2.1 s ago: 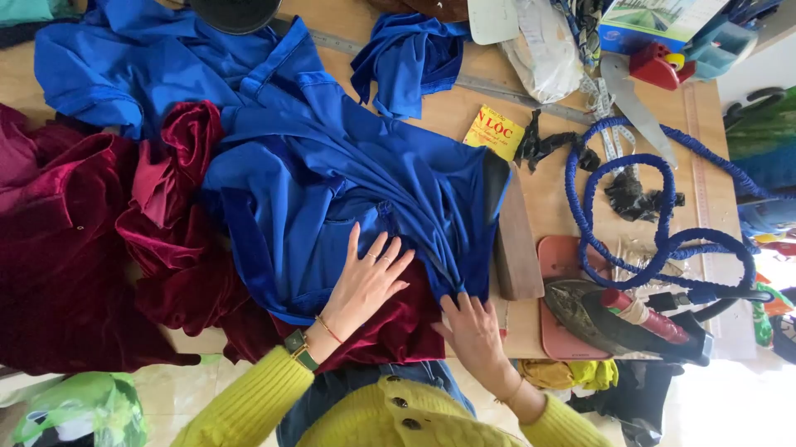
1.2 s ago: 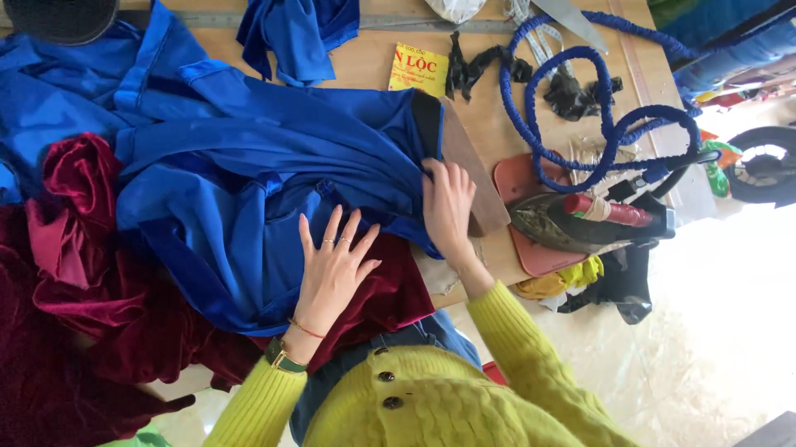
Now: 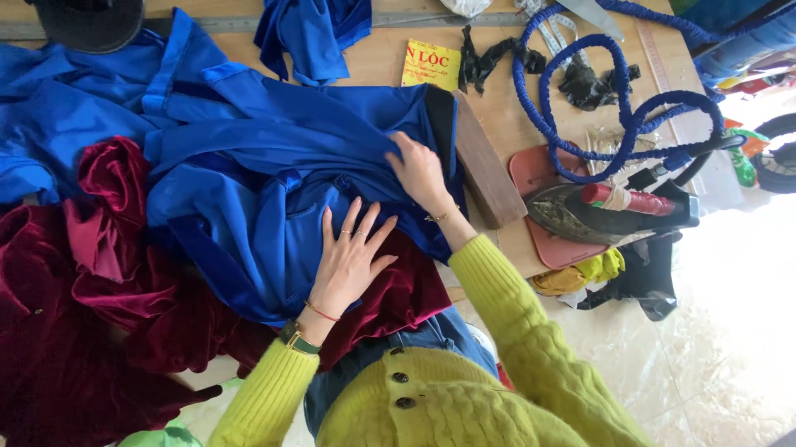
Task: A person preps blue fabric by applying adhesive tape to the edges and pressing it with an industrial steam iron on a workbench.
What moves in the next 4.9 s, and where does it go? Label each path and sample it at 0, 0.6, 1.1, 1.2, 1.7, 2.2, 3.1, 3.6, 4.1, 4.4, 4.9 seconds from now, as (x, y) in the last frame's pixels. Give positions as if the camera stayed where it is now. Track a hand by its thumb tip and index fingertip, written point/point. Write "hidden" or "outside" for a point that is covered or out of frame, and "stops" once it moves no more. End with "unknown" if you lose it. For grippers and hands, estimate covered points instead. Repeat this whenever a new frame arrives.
large blue velvet-trimmed garment: (298, 180) (300, 179) (298, 177) (297, 176) (293, 180) (283, 196) (284, 193) (277, 197) (278, 215) (273, 221) (271, 223)
left hand: (397, 257)/(395, 219) (382, 245)/(374, 211) (296, 227)/(278, 229) (290, 226)/(278, 231) (284, 208)/(282, 212) (285, 300)/(285, 290) (195, 244)/(208, 262) (155, 286)/(159, 272) (209, 360)/(205, 353) (220, 347)/(211, 345) (211, 390)/(197, 398)
right hand: (384, 156)/(386, 137) (377, 201)/(365, 174) (347, 252)/(337, 203) (340, 257)/(330, 206) (342, 257)/(326, 211) (345, 262)/(326, 227) (327, 305)/(305, 268) (328, 309)/(304, 269) unknown

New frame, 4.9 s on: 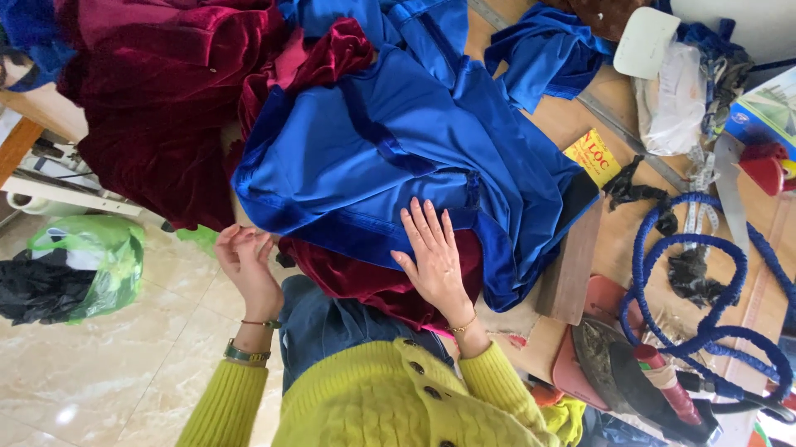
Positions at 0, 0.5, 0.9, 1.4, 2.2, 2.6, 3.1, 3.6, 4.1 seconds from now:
large blue velvet-trimmed garment: (408, 159) (411, 156) (417, 158) stops
left hand: (250, 233)/(234, 229) (276, 233)/(269, 239) (421, 291)/(432, 254) (455, 274)/(455, 236) (470, 253)/(472, 219) (474, 253)/(475, 218) (471, 231)/(485, 205) (458, 209)/(470, 177) (456, 173)/(449, 175)
right hand: (388, 255)/(401, 209) (451, 259)/(466, 227) (448, 291)/(464, 264) (470, 250)/(483, 224) (474, 213)/(475, 205) (504, 214)/(505, 198) (450, 249)/(468, 216) stops

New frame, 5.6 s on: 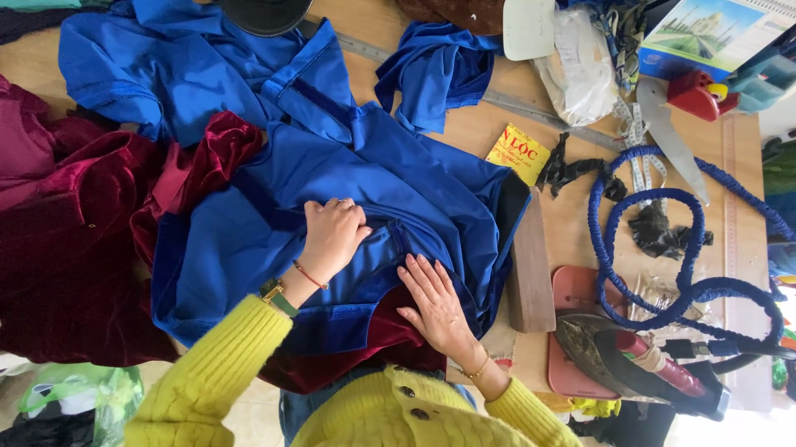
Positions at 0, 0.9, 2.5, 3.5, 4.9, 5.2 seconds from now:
loose blue fabric piece: (435, 71) (435, 71) (681, 155) (536, 201) stops
steam iron with red handle: (639, 366) (639, 366) (639, 366) (639, 366) (462, 327) (445, 313)
left hand: (370, 231)/(357, 229) (410, 301)/(420, 255) (420, 301)/(413, 263) (404, 335)/(404, 290) (394, 286)/(404, 264) (385, 220)/(388, 221)
right hand: (393, 310)/(396, 268) (391, 312)/(401, 271) outside (584, 308)/(619, 284) (460, 319)/(481, 308) (446, 298)/(467, 295)

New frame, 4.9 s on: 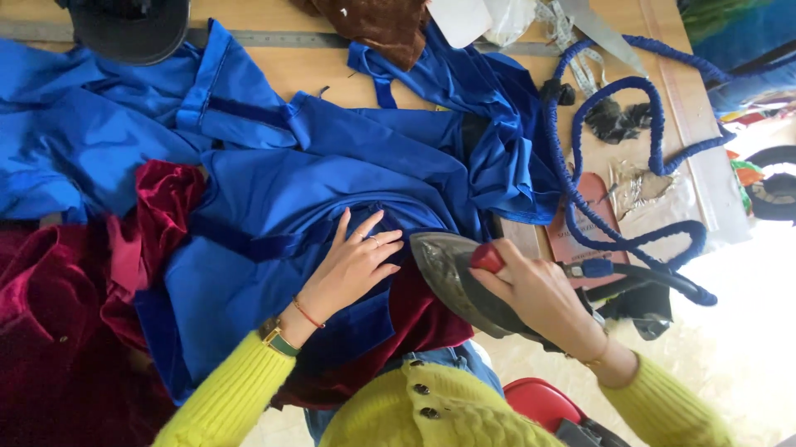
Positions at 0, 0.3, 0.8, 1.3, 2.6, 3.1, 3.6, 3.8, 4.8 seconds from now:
steam iron with red handle: (485, 286) (462, 276) (446, 268) (422, 266) (448, 353) (466, 390) (641, 305) (655, 284) (639, 293)
left hand: (399, 270)/(400, 245) (364, 210)/(367, 210) (359, 201)/(353, 206) (356, 216)/(350, 206) (389, 360)/(378, 336) (394, 360)/(374, 330) (425, 309)/(395, 268) (425, 308)/(396, 266) (419, 308)/(388, 274)
right hand: (476, 276)/(490, 257) (455, 262)/(472, 251) (437, 252)/(456, 244) (412, 226)/(430, 216) (438, 285)/(454, 261) (472, 338)/(472, 305) (610, 278)/(602, 265) (626, 263)/(624, 257) (555, 163)/(543, 162)

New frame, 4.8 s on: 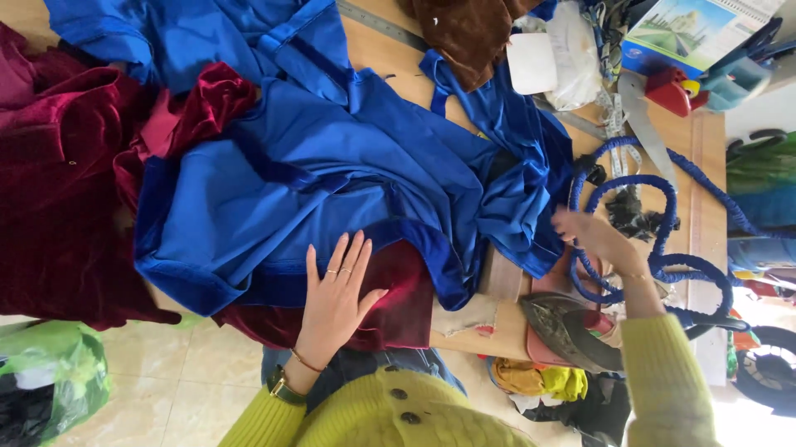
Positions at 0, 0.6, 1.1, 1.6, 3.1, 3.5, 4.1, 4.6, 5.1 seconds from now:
loose blue fabric piece: (525, 180) (619, 174) (476, 198) (473, 141) (430, 234) (435, 189) stops
steam iron with red handle: (591, 333) (591, 333) (591, 333) (591, 333) (591, 333) (584, 339) (506, 324) (338, 295) (366, 284)
left hand: (386, 289)/(373, 243) (400, 289)/(400, 247) (432, 213)/(436, 209) (380, 86)/(388, 77) (350, 340)/(353, 292) (386, 316)/(378, 260) (334, 321)/(320, 273) (295, 292)/(296, 276) (336, 243)/(326, 250)
right hand: (563, 221)/(553, 219) outside (445, 198)/(434, 178) (537, 86)/(534, 61) (527, 307)/(505, 283) (584, 343)/(601, 305) (531, 336)/(539, 284) (368, 322)/(384, 284) (386, 319)/(404, 284)

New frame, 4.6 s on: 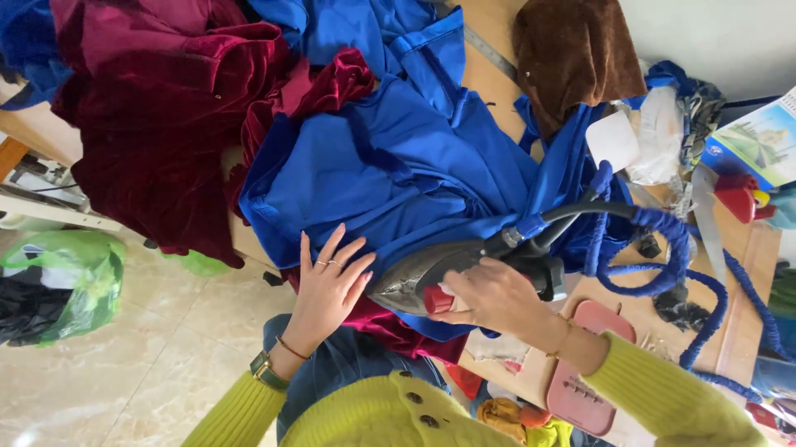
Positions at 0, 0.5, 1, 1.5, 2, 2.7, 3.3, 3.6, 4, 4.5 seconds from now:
loose blue fabric piece: (529, 211) (529, 211) (529, 211) (529, 211) (529, 211) (529, 211) (529, 211) (529, 211) (529, 211) (605, 226)
steam iron with red handle: (448, 281) (471, 279) (451, 276) (444, 277) (442, 278) (474, 284) (627, 390) (653, 399) (645, 395) (655, 403)
left hand: (371, 270)/(375, 256) (415, 238)/(403, 241) (392, 242)/(390, 235) (321, 239)/(313, 232) (331, 246)/(326, 240) (374, 255)/(370, 249) (390, 258)/(385, 247) (395, 258)/(388, 258) (395, 255)/(389, 257) (462, 340)/(467, 318)
right hand: (434, 318)/(456, 288) (449, 320)/(473, 294) (420, 318)/(446, 288) (423, 320)/(454, 291) (426, 322)/(455, 290) (424, 325)/(452, 287) (591, 379)/(594, 376) (639, 381)/(637, 386) (647, 375)/(643, 370) (519, 288)/(495, 261)

